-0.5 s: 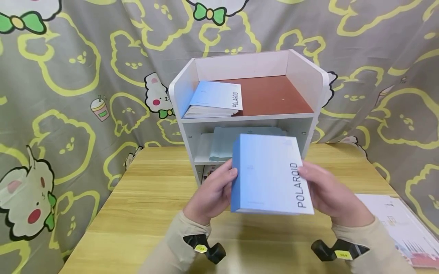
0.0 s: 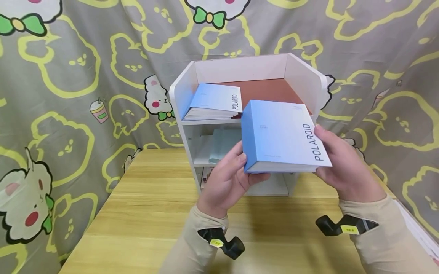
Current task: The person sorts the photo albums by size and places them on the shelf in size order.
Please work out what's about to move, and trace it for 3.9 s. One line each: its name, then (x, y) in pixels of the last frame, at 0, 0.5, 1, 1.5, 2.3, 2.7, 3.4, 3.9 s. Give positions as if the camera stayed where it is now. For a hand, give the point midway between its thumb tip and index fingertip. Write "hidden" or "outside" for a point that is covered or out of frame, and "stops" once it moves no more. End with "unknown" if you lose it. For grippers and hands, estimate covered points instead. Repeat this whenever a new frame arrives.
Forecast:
blue Polaroid photo album: (283, 135) (285, 124) (286, 118) (282, 105) (280, 102) (279, 100) stops
left hand: (253, 144) (252, 132) (254, 129) (255, 132) (266, 148) (265, 146) (265, 148) (252, 177)
right hand: (308, 128) (326, 120) (268, 159) (268, 133) (292, 137) (288, 134) (284, 137) (300, 163)

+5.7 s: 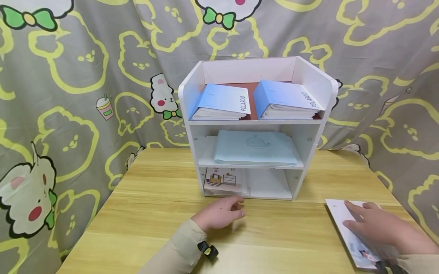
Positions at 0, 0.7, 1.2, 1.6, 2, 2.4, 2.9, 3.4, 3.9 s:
white illustrated photo album: hidden (301, 234) (267, 233) (263, 234) (270, 232) (269, 229) (267, 237) (269, 216) (271, 202)
left hand: (246, 208) (246, 208) (243, 207) (243, 207) (243, 205) (247, 212) (250, 210) (252, 202) (256, 208)

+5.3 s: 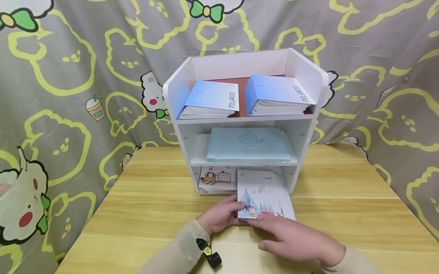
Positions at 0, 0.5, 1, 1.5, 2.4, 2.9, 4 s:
white illustrated photo album: (264, 195) (263, 187) (261, 181) (261, 181) (260, 179) stops
right hand: (254, 235) (255, 223) (256, 215) (272, 205) (278, 203) stops

